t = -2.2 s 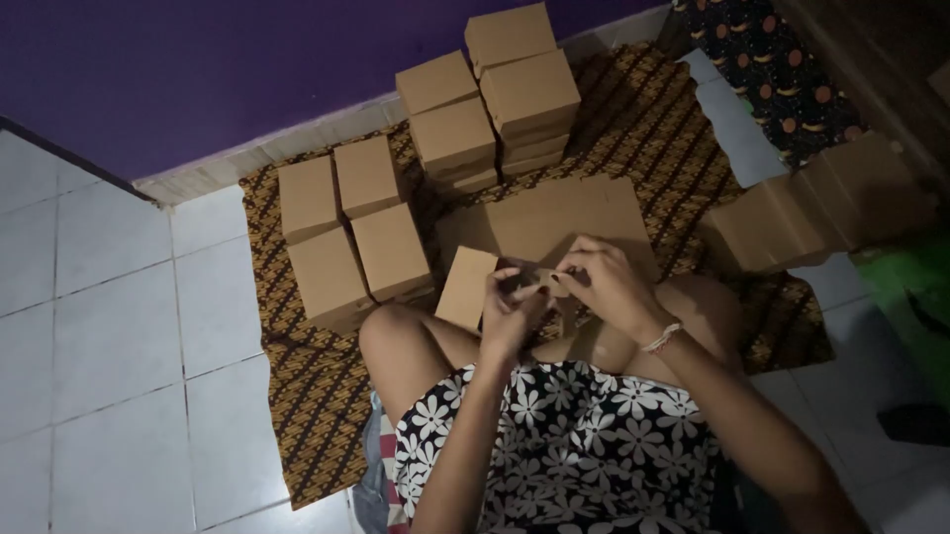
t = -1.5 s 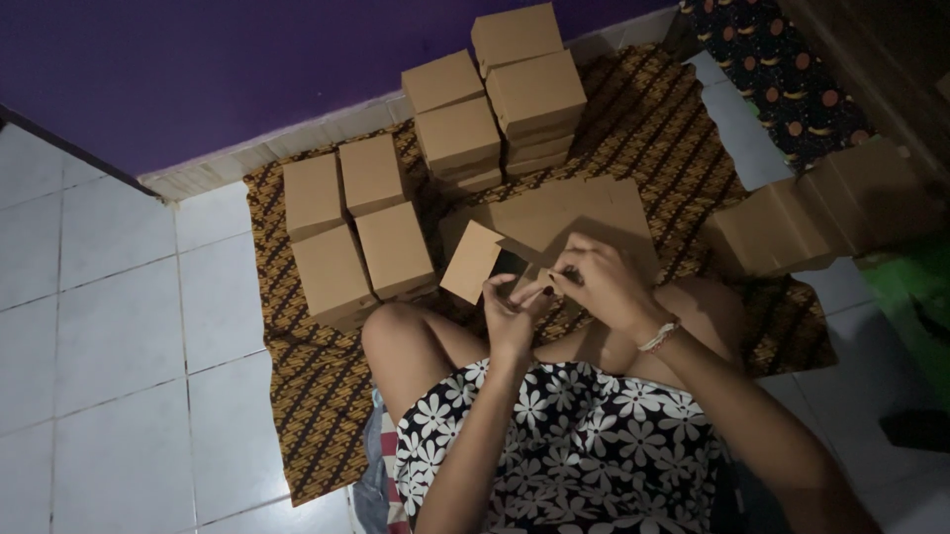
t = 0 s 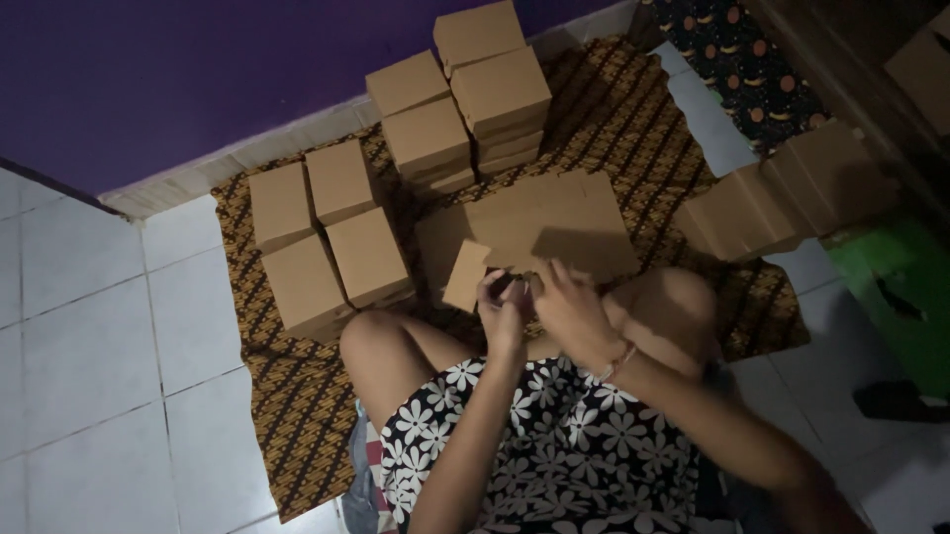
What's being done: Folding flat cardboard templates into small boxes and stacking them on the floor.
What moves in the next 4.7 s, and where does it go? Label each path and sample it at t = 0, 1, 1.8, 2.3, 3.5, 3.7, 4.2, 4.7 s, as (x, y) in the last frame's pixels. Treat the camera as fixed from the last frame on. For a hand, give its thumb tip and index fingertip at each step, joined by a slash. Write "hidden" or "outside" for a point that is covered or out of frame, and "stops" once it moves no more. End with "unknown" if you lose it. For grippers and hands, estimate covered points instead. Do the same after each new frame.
small brown cardboard box: (502, 292) (520, 273) (531, 287) (513, 257) (520, 275) stops
left hand: (518, 285)/(503, 277) (447, 254)/(437, 242) (471, 248)/(489, 236) (519, 264)/(507, 262) (525, 268)/(523, 251) (527, 270)/(523, 250) (525, 275)/(522, 252) (526, 274)/(529, 256)
right hand: (537, 295)/(541, 285) (562, 269)/(604, 216) (557, 231)/(553, 222) (566, 247)/(558, 235) (542, 251)/(547, 249) stops

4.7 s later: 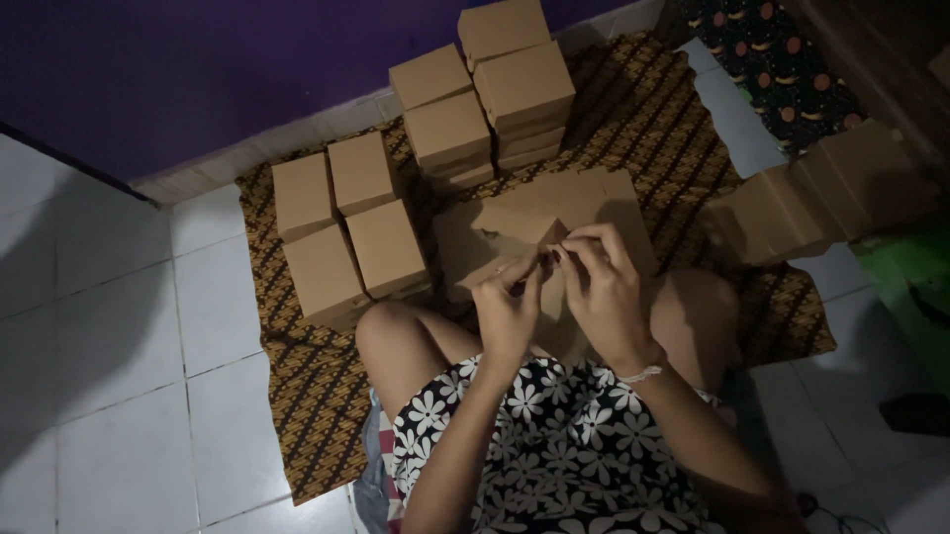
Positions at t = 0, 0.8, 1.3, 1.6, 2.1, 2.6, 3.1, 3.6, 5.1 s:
small brown cardboard box: (537, 270) (526, 260) (518, 266) (506, 277) (546, 248) (533, 252) (522, 270) (502, 290) (490, 284)
left hand: (543, 268)/(547, 250) (535, 262)/(532, 241) (537, 266)/(535, 236) (555, 287)/(556, 244) (463, 306)/(394, 298) (487, 292)/(466, 276) (494, 283)/(473, 286) (476, 280)/(472, 274) (479, 266)/(455, 260)
right hand: (561, 252)/(562, 250) (554, 271)/(541, 254) (558, 290)/(563, 245) (558, 277)/(550, 204) (637, 186)/(638, 138) (623, 216)/(607, 159) (610, 247)/(587, 188) (578, 281)/(550, 231) (573, 302)/(543, 262)

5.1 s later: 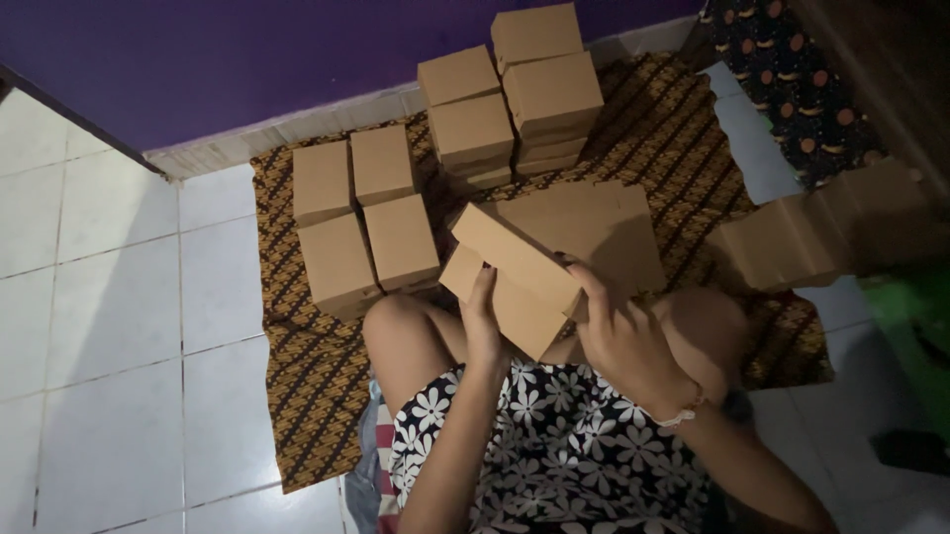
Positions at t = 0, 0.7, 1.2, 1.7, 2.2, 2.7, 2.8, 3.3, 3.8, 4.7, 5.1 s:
small brown cardboard box: (512, 282) (511, 292) (530, 286) (532, 286) (535, 289) (546, 293) (552, 291) (509, 327) (500, 327) (431, 115) (438, 83)
left hand: (502, 264)/(475, 256) (452, 270)/(460, 248) (530, 309)/(504, 281) (531, 308)/(512, 288) (529, 321)/(517, 284) (513, 387)/(480, 261) (486, 354)/(457, 259) (482, 329)/(442, 290) (478, 337)/(416, 293) (412, 336)/(381, 323) (415, 332)/(383, 320)
right hand: (594, 307)/(570, 264) (575, 331)/(566, 284) (568, 320)/(596, 275) (572, 322)/(597, 279) (565, 321)/(585, 269) (553, 350)/(587, 284) (568, 339)/(571, 290) (521, 359)/(497, 357) (542, 355)/(535, 338) (462, 122)/(461, 128) (468, 78)/(472, 95)

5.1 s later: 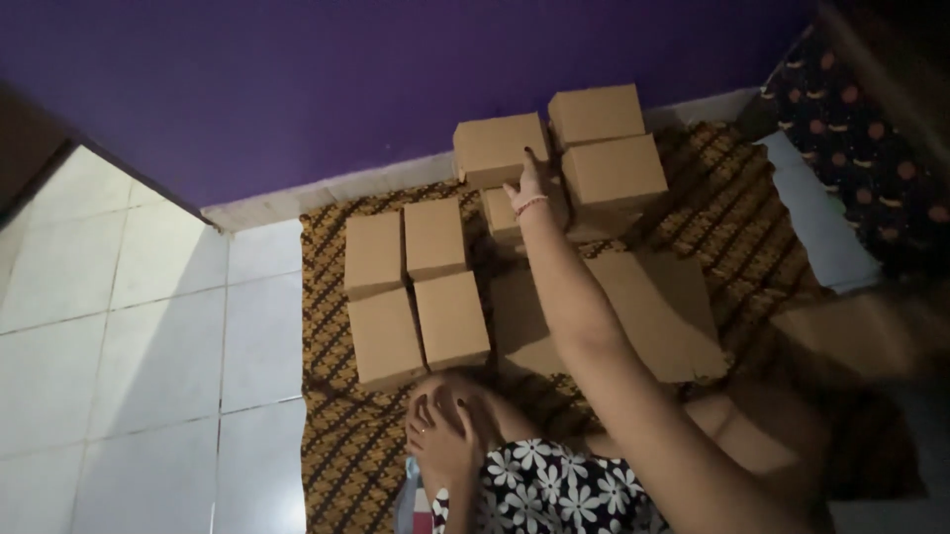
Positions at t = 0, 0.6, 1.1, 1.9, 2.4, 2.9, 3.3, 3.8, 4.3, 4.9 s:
small brown cardboard box: (500, 150) (509, 132) (511, 136) stops
brown cardboard box template: (616, 314) (616, 314) (616, 314) (616, 314) (616, 314) (616, 320) (677, 339) (745, 455) (727, 452) (759, 369)
left hand: (463, 408)/(430, 392) (469, 400)/(439, 386) (468, 402)/(439, 385) (465, 398)/(432, 388) (465, 399)/(435, 388) (463, 397)/(429, 386) (462, 405)/(427, 394) (569, 423)/(520, 351) (554, 398)/(532, 365) (528, 398)/(481, 360)
right hand: (532, 148)/(531, 161) (544, 133)/(541, 146) (548, 141)/(531, 151) (539, 368)/(547, 332) (542, 364)/(527, 337) (556, 356)/(554, 331) (725, 392)/(702, 343) (864, 458)/(865, 410) (855, 473)/(865, 432) (921, 477)/(948, 434)

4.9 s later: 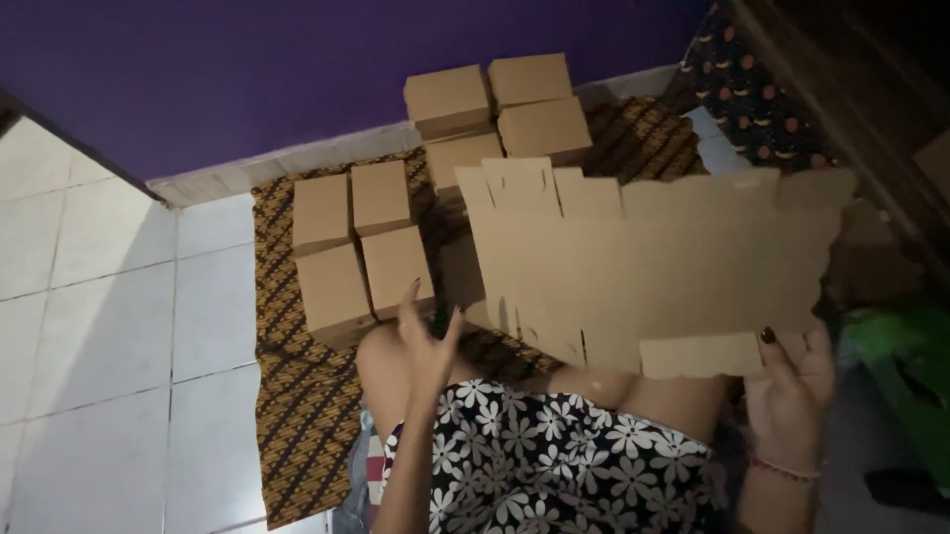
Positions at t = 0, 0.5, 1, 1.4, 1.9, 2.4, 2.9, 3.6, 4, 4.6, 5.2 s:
brown cardboard box template: (646, 267) (621, 284) (588, 329) (554, 301) (544, 296) (542, 281) (545, 294) (540, 296) (540, 299) (532, 297) (527, 285)
left hand: (459, 313)/(418, 284) (493, 289)/(489, 268) (495, 323)/(514, 315) (476, 310)/(477, 314) (519, 330)/(521, 340) (547, 321)/(545, 313) (564, 336)/(565, 310) (558, 335)/(560, 311) (555, 340)/(556, 313) (548, 336)/(555, 320) (538, 327)/(547, 313)
right hand: (766, 341)/(787, 305) (779, 374)/(811, 340) (652, 306)/(654, 285) (631, 322)/(625, 322) (644, 322)/(638, 315) (611, 321)/(607, 314) (598, 319)/(596, 320) (587, 321)/(585, 317) (580, 321)/(581, 318) (568, 321)/(574, 322) (560, 321)/(562, 311)

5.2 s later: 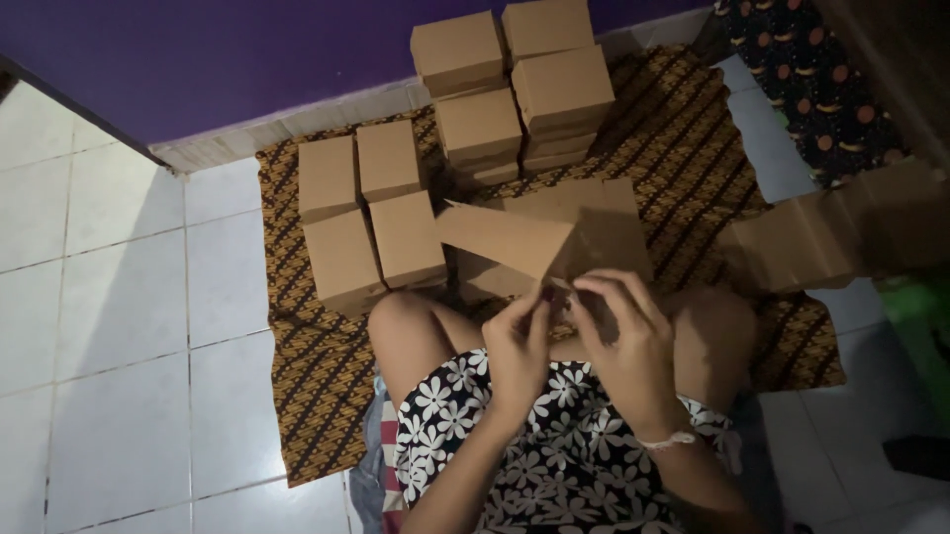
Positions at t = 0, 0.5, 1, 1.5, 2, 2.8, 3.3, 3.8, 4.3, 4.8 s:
brown cardboard box template: (537, 260) (539, 267) (541, 272) (549, 269) (559, 272) (643, 248) (607, 291) (603, 311) stops
left hand: (549, 302)/(559, 287) (552, 308)/(551, 282) (555, 309)/(549, 277) (559, 312)/(567, 301) (546, 299)/(514, 268) (637, 350)/(639, 359) (612, 328)/(602, 340) (627, 352)/(612, 344) (622, 347)/(614, 376) (602, 324)/(615, 337)
right hand: (573, 296)/(575, 286) (586, 290)/(580, 286) (585, 288)/(587, 292) (558, 296)/(565, 293) (544, 339)/(545, 290) (642, 291)/(753, 200) (590, 362)/(660, 340) (649, 327)/(660, 307) (656, 322)/(663, 322) (629, 326)/(638, 327)

